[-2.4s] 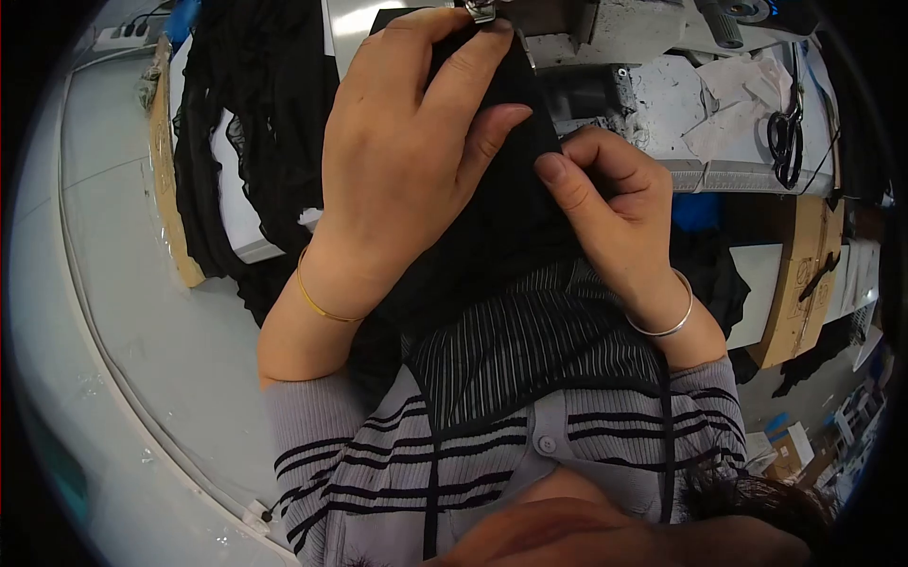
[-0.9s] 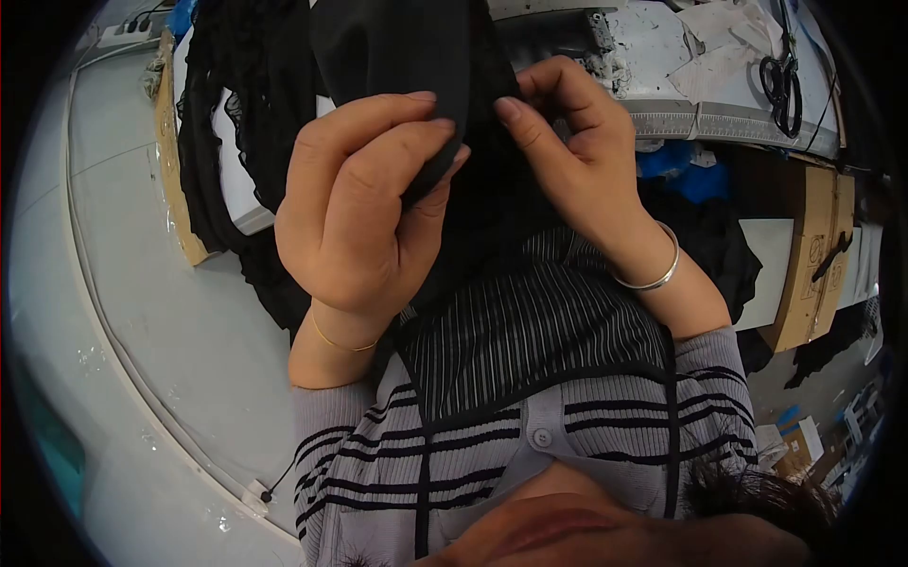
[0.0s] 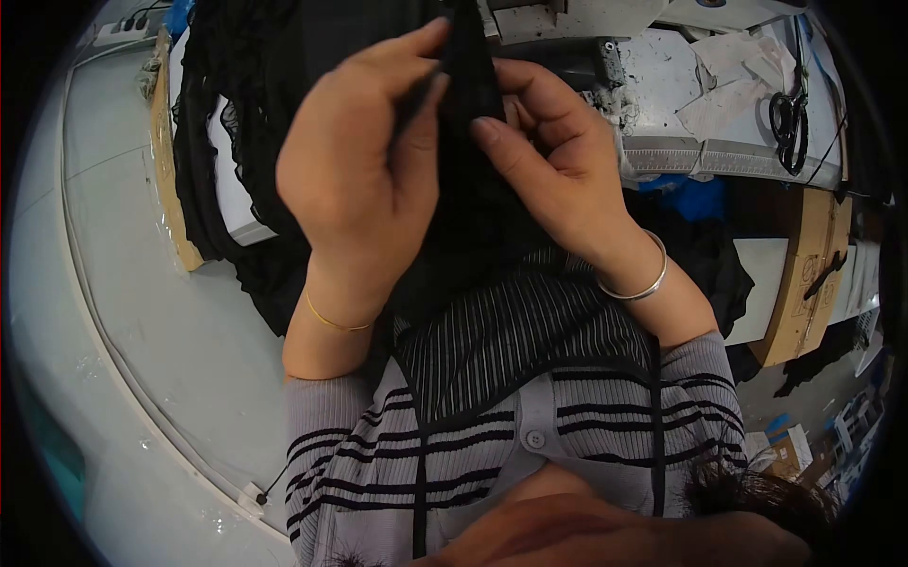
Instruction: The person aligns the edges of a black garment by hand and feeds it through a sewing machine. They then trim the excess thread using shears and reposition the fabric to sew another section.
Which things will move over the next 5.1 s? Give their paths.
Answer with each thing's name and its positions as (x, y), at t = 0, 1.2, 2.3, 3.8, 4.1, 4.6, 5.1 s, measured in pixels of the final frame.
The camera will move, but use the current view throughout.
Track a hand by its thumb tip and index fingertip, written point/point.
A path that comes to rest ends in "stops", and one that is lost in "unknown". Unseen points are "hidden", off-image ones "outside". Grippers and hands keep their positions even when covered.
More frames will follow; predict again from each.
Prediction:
black garment: (454, 184) (428, 178) (423, 191) (442, 170) (461, 179) (432, 168) (461, 177)
left hand: (424, 83)/(425, 70) (381, 63)/(379, 35) (424, 162)/(415, 160) (401, 125)/(394, 116) (440, 141)/(423, 126) (372, 101)/(354, 73) (444, 97)/(442, 87)
right hand: (474, 132)/(469, 76) (480, 117)/(483, 87) (522, 135)/(522, 108) (489, 138)/(481, 93) (494, 135)/(469, 83) (504, 129)/(483, 68) (494, 102)/(499, 68)

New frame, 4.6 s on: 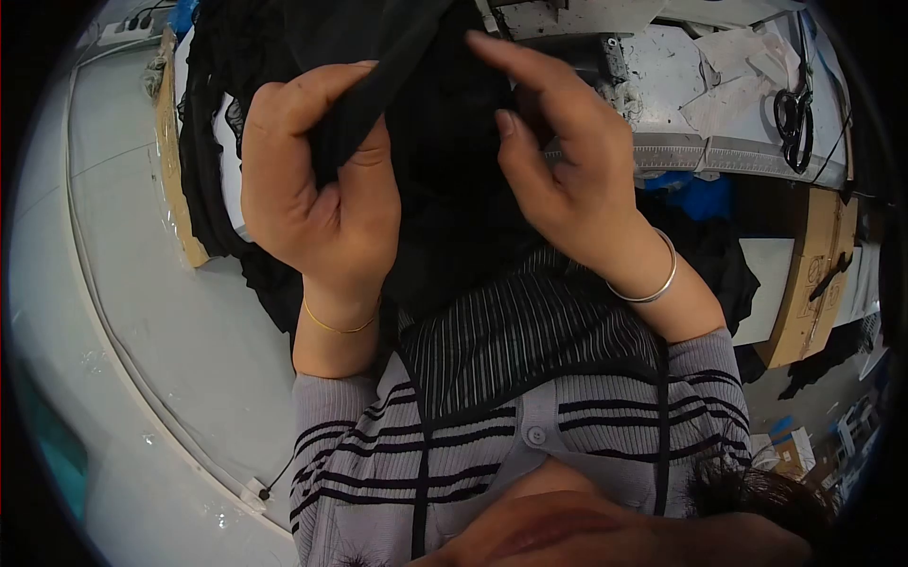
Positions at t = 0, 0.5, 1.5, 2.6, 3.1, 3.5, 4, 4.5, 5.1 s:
black garment: (433, 163) (462, 173) (378, 300) (402, 280) (425, 331) (444, 269) (400, 196) (383, 210) (456, 188)
left hand: (372, 97)/(354, 69) (445, 93)/(443, 83) (315, 152)/(294, 115) (321, 254)/(328, 240) (364, 317)/(358, 330) (423, 300)/(423, 295) (299, 210)/(299, 183) (191, 250)/(193, 216) (404, 244)/(412, 245)
right hand: (505, 125)/(484, 63) (496, 97)/(500, 64) (410, 356)/(376, 341) (473, 224)/(462, 205) (487, 303)/(480, 277) (494, 310)/(485, 283) (484, 88)/(487, 57) (487, 114)/(452, 45) (510, 174)/(505, 126)

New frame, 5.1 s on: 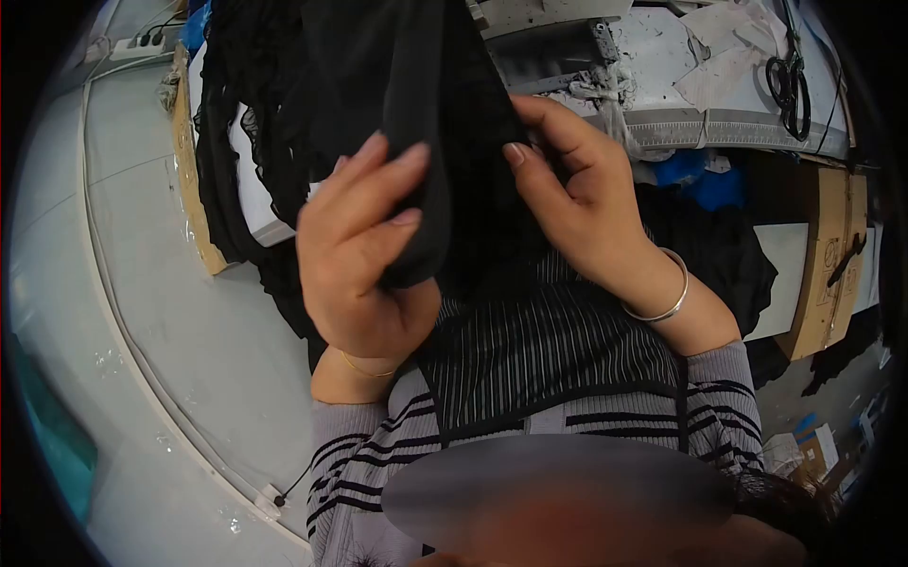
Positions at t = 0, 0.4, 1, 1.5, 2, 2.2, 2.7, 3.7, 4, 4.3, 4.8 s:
black garment: (454, 163) (464, 133) (468, 119) (439, 135) (455, 153) (473, 161) (476, 164) (487, 162) (479, 149) (476, 149) (489, 155)
left hand: (406, 217)/(410, 210) (448, 146)/(442, 146) (458, 107)/(433, 103) (394, 61)/(394, 43) (414, 80)/(409, 67) (445, 94)/(440, 93) (434, 62)/(439, 52) (453, 83)/(456, 62) (434, 72)/(447, 41) (428, 63)/(446, 29) (456, 56)/(454, 28)
right hand: (508, 153)/(499, 107) (491, 105)/(474, 64) (494, 120)/(478, 77) (484, 95)/(479, 68) (505, 102)/(447, 39) (505, 124)/(472, 72) (485, 94)/(488, 48) (480, 79)/(464, 58) (478, 71)/(465, 60) (472, 70)/(460, 53) (478, 70)/(459, 47)

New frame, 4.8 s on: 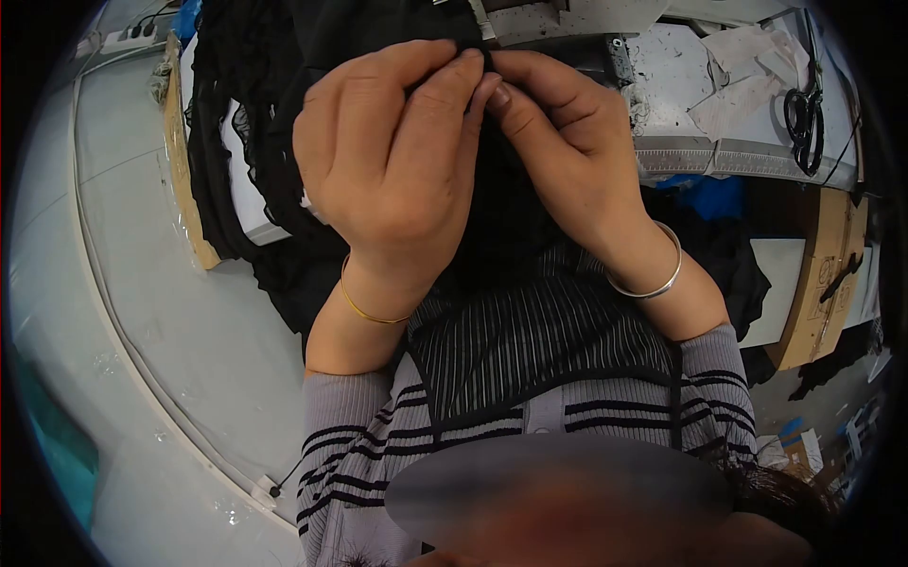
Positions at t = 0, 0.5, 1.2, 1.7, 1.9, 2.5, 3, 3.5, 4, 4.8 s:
black garment: (494, 191) (428, 173) (361, 232) (384, 235) (432, 216) (413, 187) (425, 210) (453, 208) (455, 195) (458, 167)
left hand: (463, 79)/(463, 51) (436, 46)/(437, 7) (280, 78)/(262, 48) (253, 115)/(227, 106) (398, 131)/(347, 109) (300, 121)/(279, 120) (386, 165)/(351, 156) (398, 191)/(382, 182) (416, 170)/(389, 169) (412, 63)/(411, 49)
right hand: (486, 96)/(466, 65) (471, 96)/(455, 84) (427, 302)/(409, 267) (521, 288)/(522, 261) (538, 208)/(547, 170) (498, 116)/(494, 57) (481, 153)/(453, 66) (502, 161)/(505, 140) (513, 159)/(494, 76) (489, 104)/(491, 62)

